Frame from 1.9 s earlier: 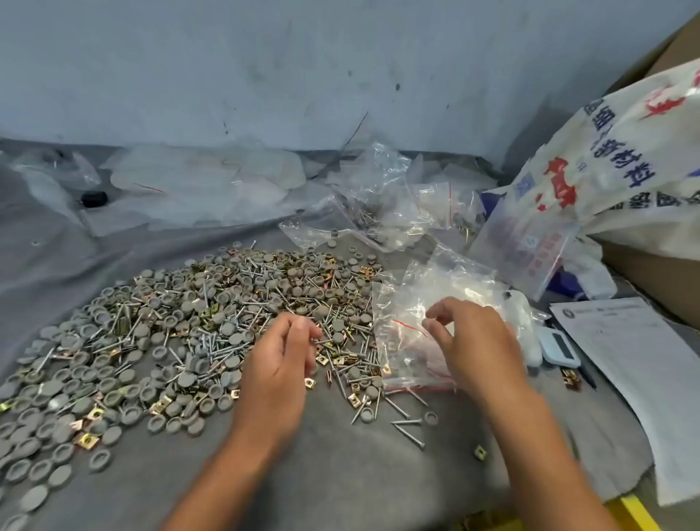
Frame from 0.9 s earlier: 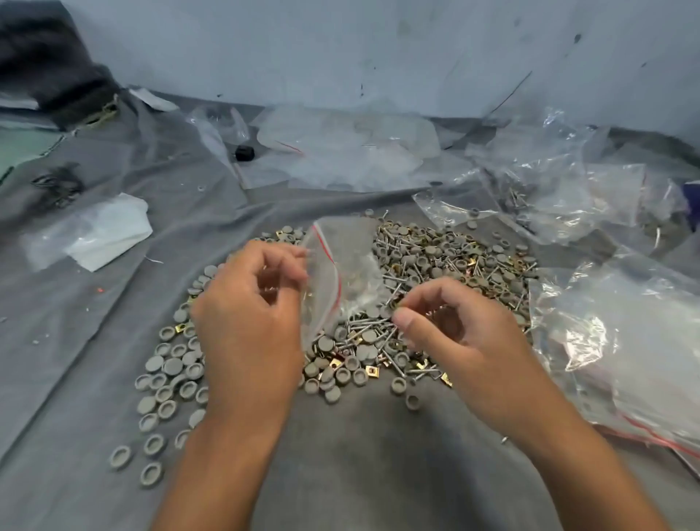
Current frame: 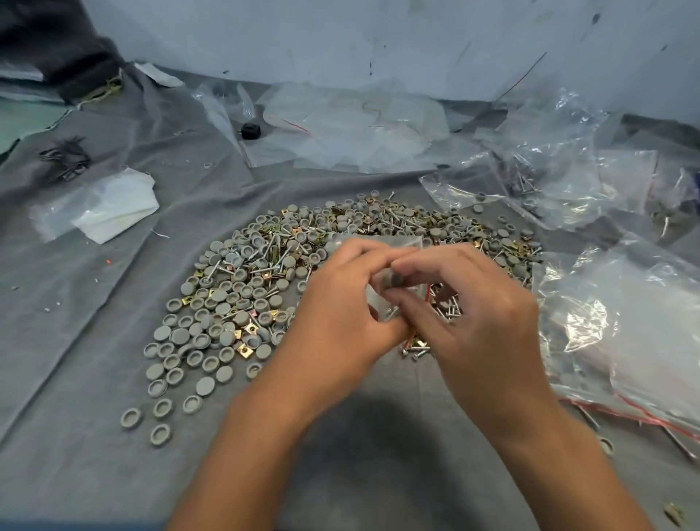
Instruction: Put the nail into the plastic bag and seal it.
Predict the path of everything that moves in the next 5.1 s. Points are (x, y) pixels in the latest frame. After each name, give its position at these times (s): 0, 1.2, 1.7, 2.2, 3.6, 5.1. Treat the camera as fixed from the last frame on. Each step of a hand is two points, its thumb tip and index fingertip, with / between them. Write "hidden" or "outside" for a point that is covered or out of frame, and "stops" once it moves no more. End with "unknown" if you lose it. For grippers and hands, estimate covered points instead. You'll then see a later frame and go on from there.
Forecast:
clear zip bag with red seal: (383, 268) (320, 272) (329, 280) (343, 289) (349, 280) (332, 268)
left hand: (413, 314)/(424, 258) (329, 292)/(334, 233) (358, 310)/(356, 249) (376, 321)/(378, 255) (373, 303)/(361, 235) (355, 286)/(335, 222)
right hand: (394, 290)/(399, 270) (352, 356)/(346, 343) (383, 300)/(381, 291) (367, 300)/(364, 289) (368, 279)/(367, 263) (381, 300)/(380, 303)

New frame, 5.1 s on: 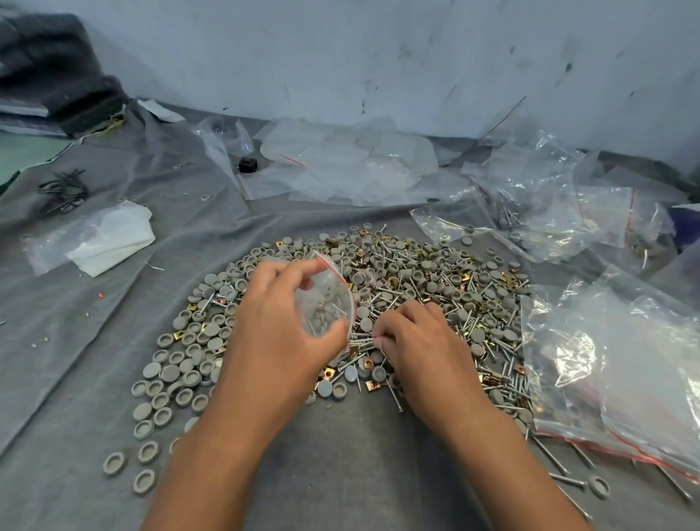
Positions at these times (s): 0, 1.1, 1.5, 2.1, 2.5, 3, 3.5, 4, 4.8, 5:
clear zip bag with red seal: (326, 301) (312, 303) (308, 299) (298, 286) (335, 295) (329, 296) (340, 305) (355, 311) (348, 306) (350, 305)
steel nail: hidden hidden hidden hidden hidden (381, 345) (386, 303) hidden hidden hidden
left hand: (348, 321)/(330, 258) (334, 328)/(312, 255) (331, 322)/(304, 253) (382, 338)/(375, 267) (360, 321)/(335, 252) (354, 320)/(325, 251) (362, 328)/(340, 259) (380, 335)/(362, 265) (368, 332)/(348, 263) (369, 332)/(349, 261)
right hand: (374, 332)/(373, 335) (377, 342)/(369, 322) (351, 338)/(350, 338) (373, 324)/(374, 303) (381, 333)/(385, 325) (377, 342)/(380, 340) (399, 304)/(395, 305) (361, 314)/(358, 294) (392, 362)/(397, 342) (389, 355)/(395, 331)

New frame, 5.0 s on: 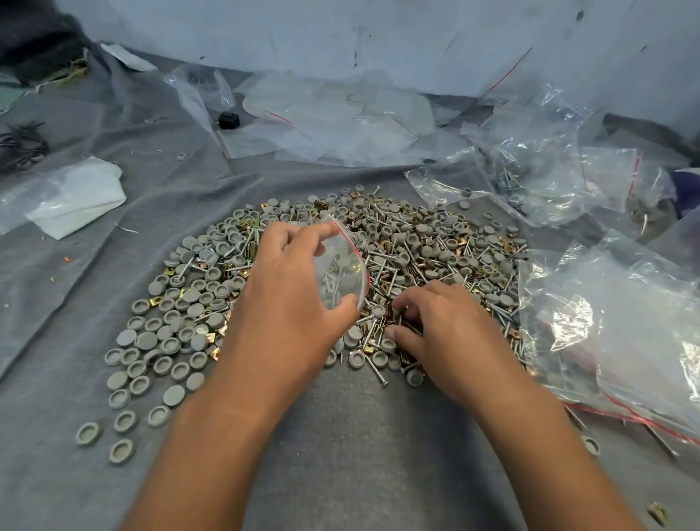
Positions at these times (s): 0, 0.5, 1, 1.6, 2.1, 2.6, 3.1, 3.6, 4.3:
left hand: (361, 297)/(340, 220) (362, 297)/(342, 221) (367, 299)/(345, 221) (372, 303)/(352, 224) (364, 300)/(345, 221) (371, 299)/(354, 224) (363, 298)/(344, 219) stops
right hand: (381, 322)/(388, 298) (387, 301)/(385, 307) (402, 282)/(396, 258) (397, 265)/(403, 253) (382, 318)/(383, 305) (377, 255)/(376, 246) (364, 342)/(376, 316) (359, 347)/(368, 317) (365, 345)/(365, 314)

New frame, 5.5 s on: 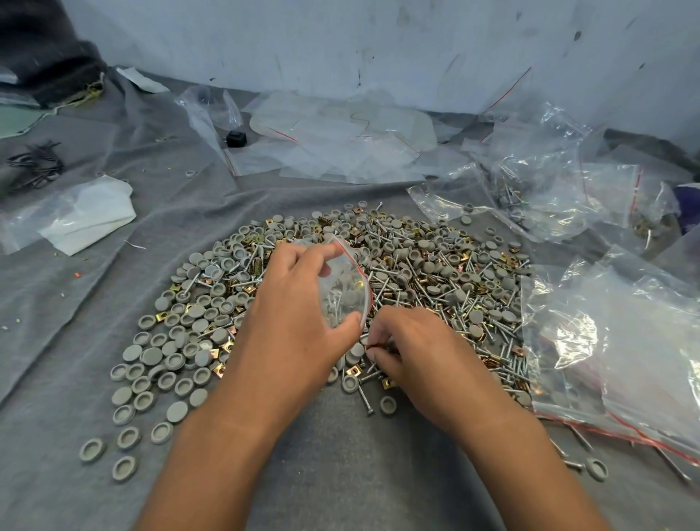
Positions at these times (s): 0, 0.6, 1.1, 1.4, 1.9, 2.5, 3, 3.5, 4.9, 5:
clear zip bag with red seal: (343, 287) (345, 287) (348, 286) (364, 297) (386, 325) (409, 327) (411, 328) (415, 332) (416, 327) (415, 326)
left hand: (365, 316)/(346, 241) (365, 314)/(345, 239) (376, 314)/(359, 241) (363, 298)/(381, 247) (399, 276)/(350, 269) (405, 290)/(396, 254) (419, 275)/(385, 231) (413, 276)/(361, 246) (424, 284)/(356, 252) (418, 289)/(341, 265)
right hand: (369, 345)/(372, 339) (365, 341)/(370, 341) (369, 295)/(369, 283) (401, 264)/(396, 239) (433, 272)/(415, 258) (443, 259)/(429, 255) (450, 264)/(438, 265) (441, 270)/(455, 257) (430, 283)/(477, 226) (433, 286)/(481, 234)

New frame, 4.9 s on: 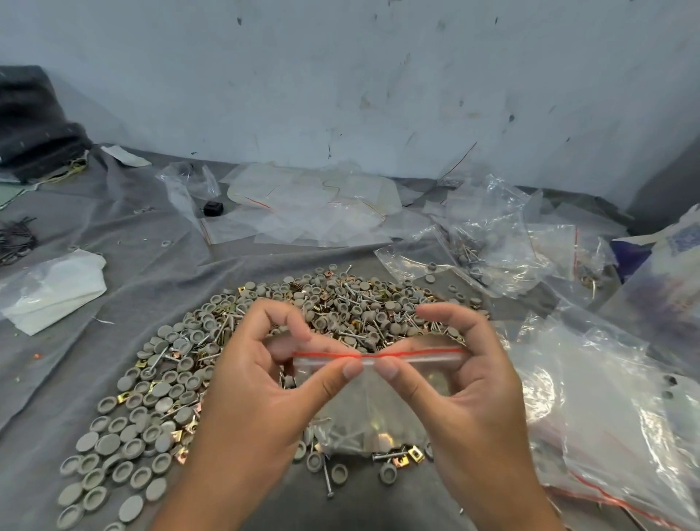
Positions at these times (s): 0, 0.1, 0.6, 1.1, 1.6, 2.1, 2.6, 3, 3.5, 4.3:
clear zip bag with red seal: (370, 405) (369, 404) (450, 246) (495, 273) stops
clear zip bag with red seal: hidden hidden hidden (545, 425) (537, 442) (476, 326) (355, 347) (363, 328) (357, 332) (368, 340)
left hand: (368, 370)/(308, 339) (364, 373)/(295, 352) (326, 329)/(295, 282) (310, 319)/(290, 282) (328, 327)/(305, 290) (379, 342)/(368, 322) (325, 327)/(314, 325) (309, 336)/(335, 318) (377, 362)/(363, 306) (395, 385)/(379, 328)
right hand: (374, 367)/(414, 310) (377, 370)/(418, 318) (475, 174)/(498, 178) (537, 421)/(536, 398) (513, 480)/(508, 428) (456, 327)/(447, 330) (380, 339)/(392, 342) (395, 439)/(393, 416) (410, 434)/(401, 424) (416, 361)/(415, 340)

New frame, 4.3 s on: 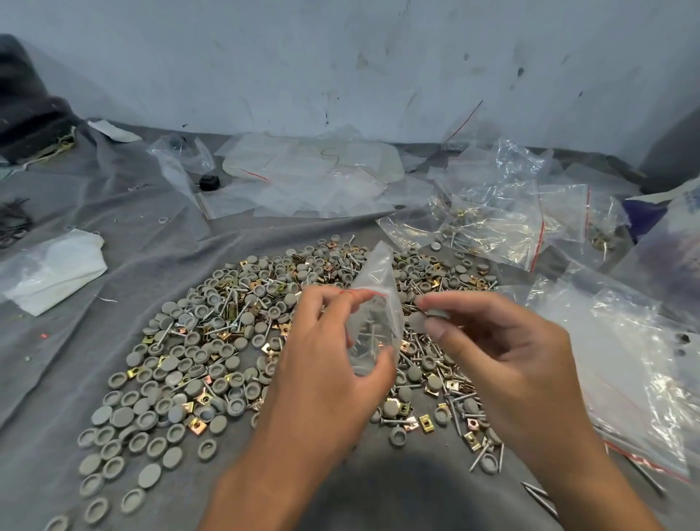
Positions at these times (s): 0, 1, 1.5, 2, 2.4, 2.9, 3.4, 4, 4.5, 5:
clear zip bag with red seal: (374, 307) (356, 316) (374, 318) (369, 319) (367, 300) (351, 309) (351, 309) (351, 310) (357, 290) (351, 309)
left hand: (403, 350)/(385, 294) (393, 356)/(378, 295) (404, 366)/(386, 302) (397, 362)/(381, 302) (401, 370)/(395, 310) (378, 349)/(359, 292) (375, 348)/(356, 291) (376, 345)/(357, 287) (382, 364)/(377, 301) (377, 346)/(357, 285)
right hand: (425, 325)/(423, 304) (423, 387)/(421, 377) (410, 364)/(412, 358) (412, 369)/(406, 362) (373, 366)/(374, 328) (390, 393)/(399, 387) (381, 408)/(381, 405) (376, 410)/(372, 390) (357, 356)/(366, 319) (397, 386)/(404, 375)

